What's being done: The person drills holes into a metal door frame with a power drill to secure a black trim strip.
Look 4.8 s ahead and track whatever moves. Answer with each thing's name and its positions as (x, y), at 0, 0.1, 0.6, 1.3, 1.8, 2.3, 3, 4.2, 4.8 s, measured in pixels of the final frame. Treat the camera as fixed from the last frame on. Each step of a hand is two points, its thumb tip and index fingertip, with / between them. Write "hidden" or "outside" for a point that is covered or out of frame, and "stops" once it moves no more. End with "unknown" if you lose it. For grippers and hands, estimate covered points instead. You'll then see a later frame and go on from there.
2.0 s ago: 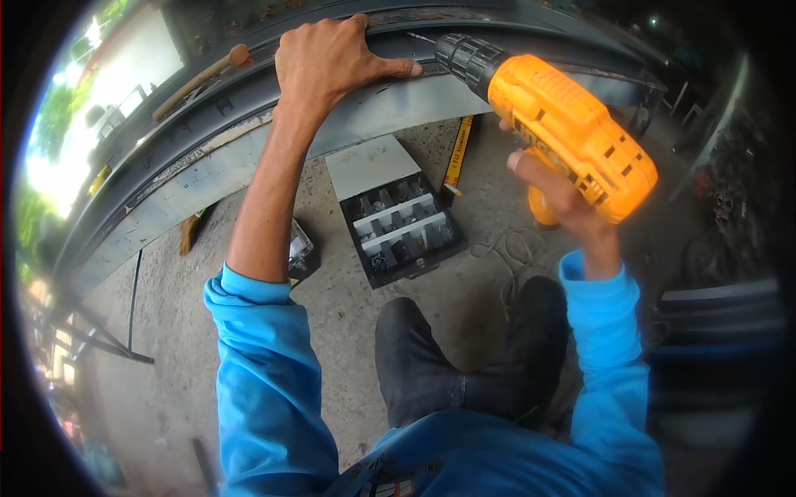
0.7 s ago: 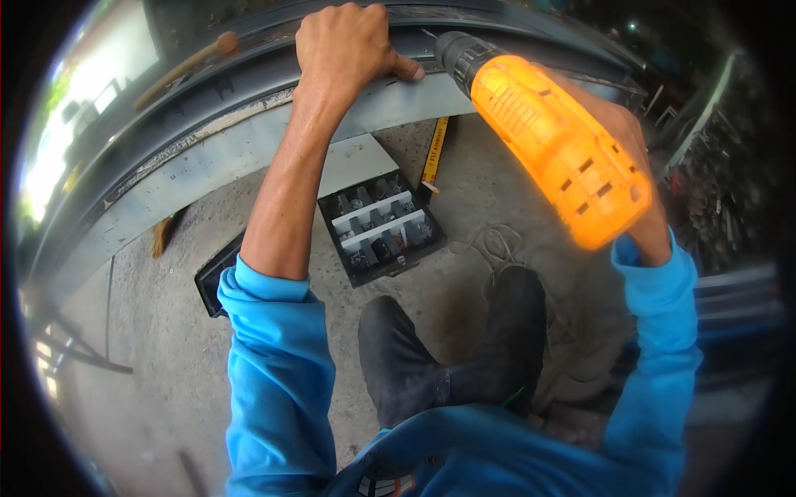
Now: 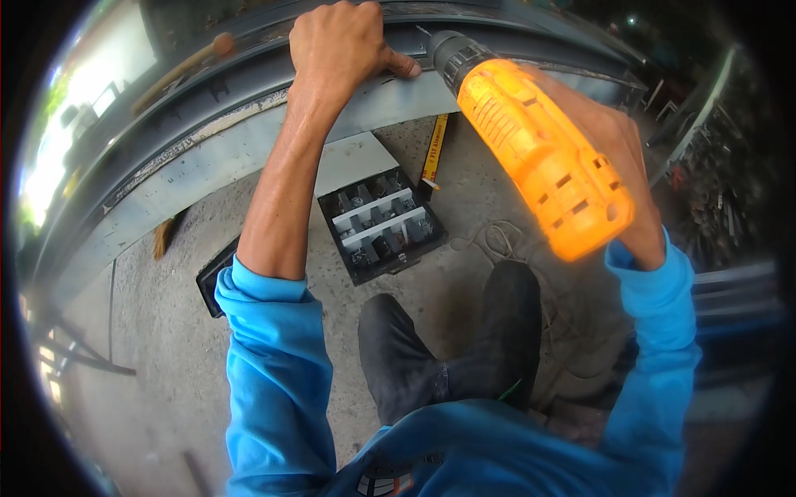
orange cordless drill: (535, 147) (544, 141) (544, 140) (528, 147) (563, 122) (548, 129) (526, 150) (516, 158) (543, 132)
left hand: (405, 76)/(357, 29) (408, 75)/(360, 27) (404, 68)/(356, 28) (401, 70)/(353, 34) (405, 72)/(354, 36) (391, 65)/(352, 34) (410, 75)/(362, 33) (393, 61)/(355, 20) (408, 72)/(357, 32)
right hand: (521, 163)/(526, 69) (525, 163)/(527, 71) (527, 152)/(525, 67) (534, 140)/(525, 63) (542, 148)/(537, 63) (532, 155)/(532, 62) (536, 132)/(525, 66) (528, 142)/(520, 74) (558, 133)/(550, 67)

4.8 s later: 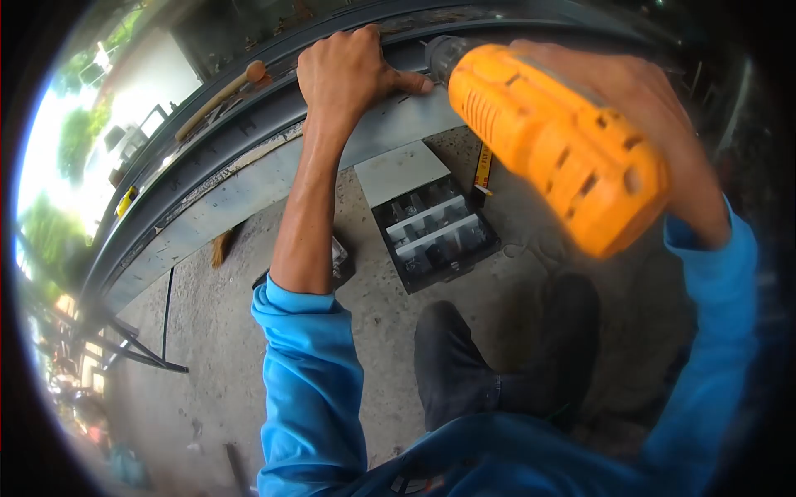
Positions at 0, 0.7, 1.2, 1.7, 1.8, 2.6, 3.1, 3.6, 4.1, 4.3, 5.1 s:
orange cordless drill: (547, 139) (529, 164) (532, 152) (574, 106) (552, 142) (531, 163) (555, 138) (590, 100) (542, 144) (544, 108) (641, 228)
left hand: (423, 88)/(368, 54) (421, 87)/(369, 56) (417, 85)/(367, 45) (423, 91)/(369, 60) (424, 89)/(371, 61) (426, 90)/(372, 60) (431, 90)/(373, 59) (425, 86)/(375, 62) (424, 86)/(372, 58) (427, 88)/(371, 53) (417, 56)/(381, 44)
right hand: (570, 136)/(538, 65) (554, 144)/(529, 65) (557, 153)/(528, 59) (553, 166)/(542, 66) (546, 166)/(532, 68) (550, 139)/(499, 66) (551, 125)/(511, 50) (576, 150)/(562, 81) (541, 157)/(515, 74) (537, 145)/(517, 64) (608, 246)/(611, 217)

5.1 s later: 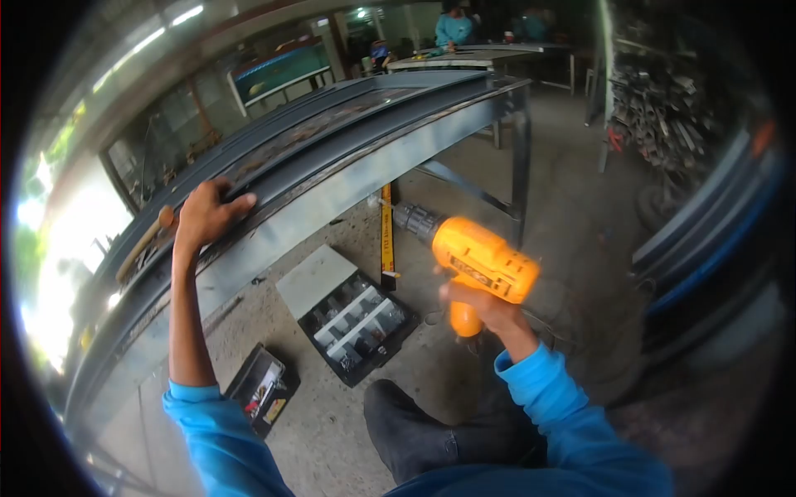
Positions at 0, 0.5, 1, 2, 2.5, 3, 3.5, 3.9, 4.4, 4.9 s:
orange cordless drill: (475, 258) (476, 300) (482, 307) (495, 307) stops
left hand: (251, 199)/(231, 193) (261, 188)/(254, 171) (253, 194)/(246, 175) (242, 201)/(246, 172) (244, 200)/(246, 176) (250, 199)/(246, 171) (248, 200)/(246, 174) (247, 200)/(245, 179) (250, 200)/(249, 170) (250, 199)/(250, 174)
right hand: (445, 290)/(442, 263) (463, 292)/(464, 292) (468, 297)/(467, 298) (483, 294)/(482, 295) (486, 293)/(485, 294) stops

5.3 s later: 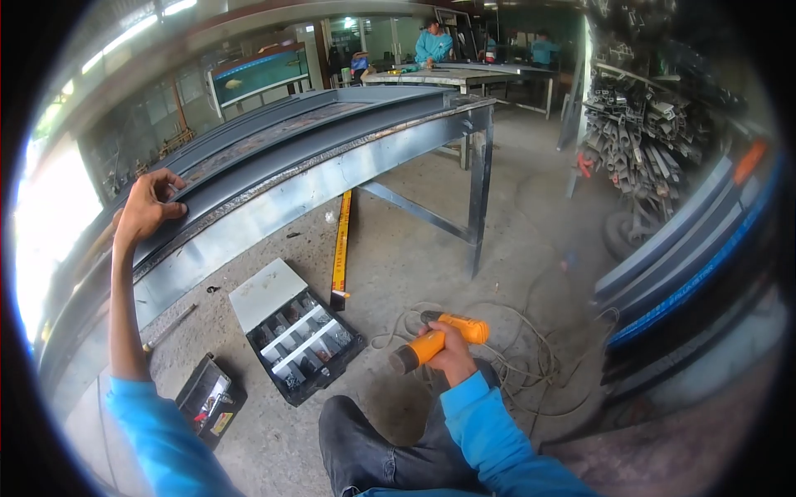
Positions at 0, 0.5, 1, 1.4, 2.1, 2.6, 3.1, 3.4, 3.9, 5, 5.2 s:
orange cordless drill: (440, 338) (441, 339) (442, 338) (443, 338) (446, 338) (447, 338) (445, 337) (445, 337) (444, 337) (448, 308) (448, 311)
left hand: (178, 214)/(175, 190) (182, 212)/(180, 185) (183, 212)/(175, 193) (171, 214)/(178, 178) (169, 210)/(174, 175) (169, 209)/(174, 176) (171, 210)/(176, 176) (170, 211)/(175, 176) (172, 212)/(178, 189) (393, 240)/(406, 256) (399, 237)/(406, 257)
right hand: (429, 323)/(431, 324) (431, 323)/(432, 324) (431, 324)/(431, 324) (432, 322)/(432, 323) (436, 323)/(435, 323) (436, 323)/(436, 322) (435, 322)/(435, 323) (435, 322)/(435, 323) (435, 322)/(434, 323) (426, 331)/(425, 305) (424, 329)/(425, 308)

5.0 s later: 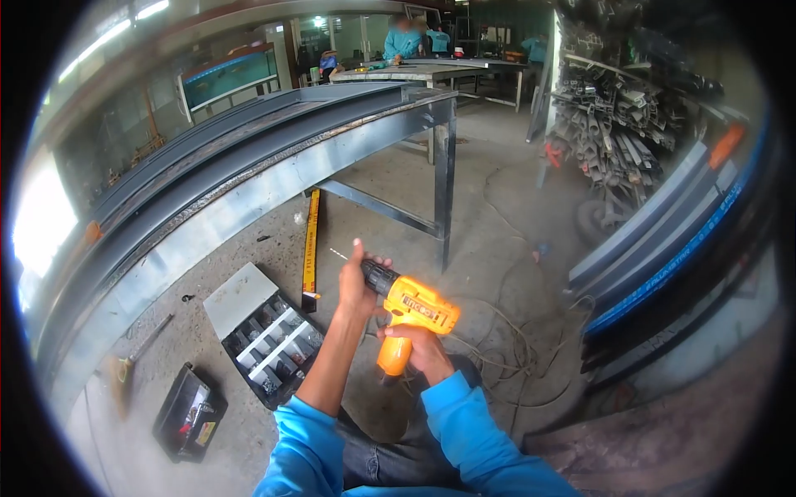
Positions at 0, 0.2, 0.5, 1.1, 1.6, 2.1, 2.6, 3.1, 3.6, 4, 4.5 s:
orange cordless drill: (410, 304) (410, 307) (414, 301) (408, 311) (408, 310) (363, 349) (353, 359) (339, 382) (315, 425) hidden hidden
left hand: (351, 239)/(366, 254) (357, 234)/(365, 254) (356, 233)/(364, 243) (361, 246)/(360, 238) (359, 248)/(356, 239) (362, 279)/(357, 268) (328, 294)/(329, 296) (304, 329)/(314, 338) (290, 402)/(293, 403) outside unknown
right hand: (388, 329)/(387, 302) (386, 327)/(387, 306) (396, 312)/(393, 299) (385, 333)/(380, 305) (387, 334)/(382, 309) (377, 343)/(375, 310) (363, 359)/(352, 322) (351, 388)/(339, 352) (323, 433)/(306, 409) outside unknown

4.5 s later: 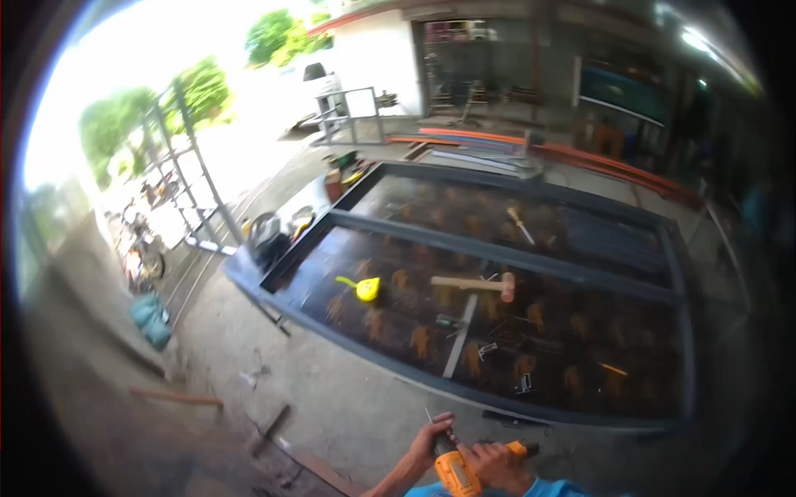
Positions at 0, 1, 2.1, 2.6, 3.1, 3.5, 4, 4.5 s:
orange cordless drill: (455, 470) (400, 421) (273, 450) (272, 422) (314, 469) outside outside (307, 482)
small metal bracket: (488, 350) hidden (327, 405) (324, 345) (386, 303) (386, 292) stops
small metal bracket: (525, 381) (525, 381) (525, 381) (525, 381) (525, 381) (527, 381) (434, 350) (339, 317)
left hand: (448, 422)/(451, 412) (481, 370)/(495, 363) (330, 384)/(329, 406) (320, 326)/(326, 343) (400, 327)/(398, 310) (528, 395)/(524, 363) (437, 359)/(440, 340) (344, 326)/(340, 308)
right hand: (469, 462)/(460, 443) (389, 421)/(421, 434) (265, 454)/(283, 462) (269, 430)/(288, 431) (305, 471)/(329, 477) outside outside (299, 491)/(327, 490)

